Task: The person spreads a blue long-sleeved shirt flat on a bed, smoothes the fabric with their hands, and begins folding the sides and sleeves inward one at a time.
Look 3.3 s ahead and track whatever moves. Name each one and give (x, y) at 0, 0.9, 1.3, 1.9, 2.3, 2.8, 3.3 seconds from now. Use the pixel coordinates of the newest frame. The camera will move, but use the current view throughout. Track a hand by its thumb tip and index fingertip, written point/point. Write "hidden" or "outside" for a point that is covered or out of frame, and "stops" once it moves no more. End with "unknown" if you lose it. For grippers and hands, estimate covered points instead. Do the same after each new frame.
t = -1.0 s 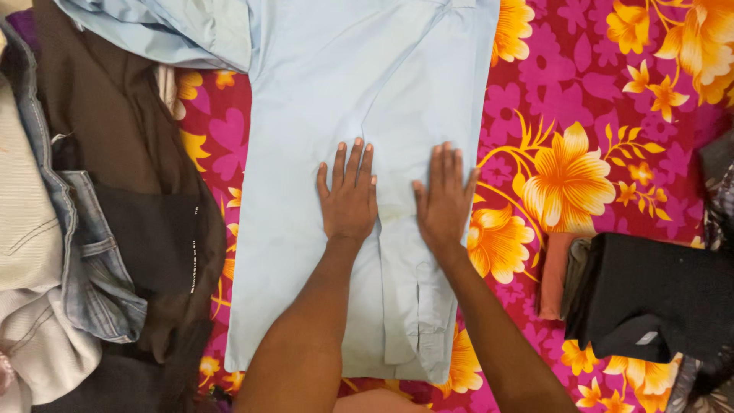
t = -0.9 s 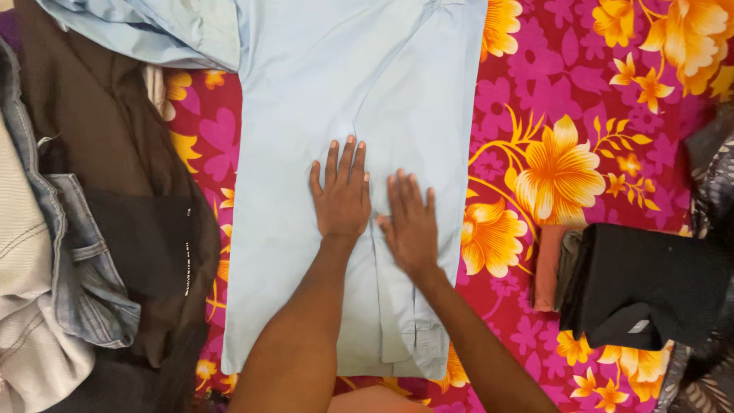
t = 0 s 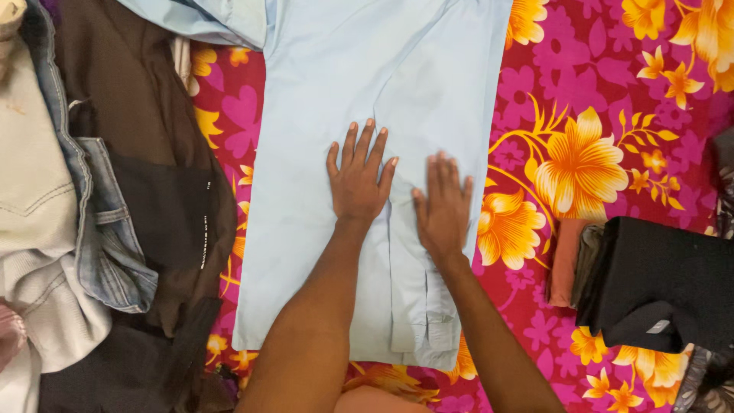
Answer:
left hand: (393, 161)/(383, 131) (407, 233)/(385, 179) (394, 211)/(381, 181) (385, 208)/(387, 187) (386, 209)/(386, 189) (389, 211)/(389, 189) (334, 263)/(318, 232)
right hand: (411, 193)/(429, 161) (442, 181)/(459, 155) (413, 225)/(429, 190) (384, 220)/(393, 178) (377, 324)/(381, 280) (403, 251)/(424, 220) (410, 249)/(421, 221)

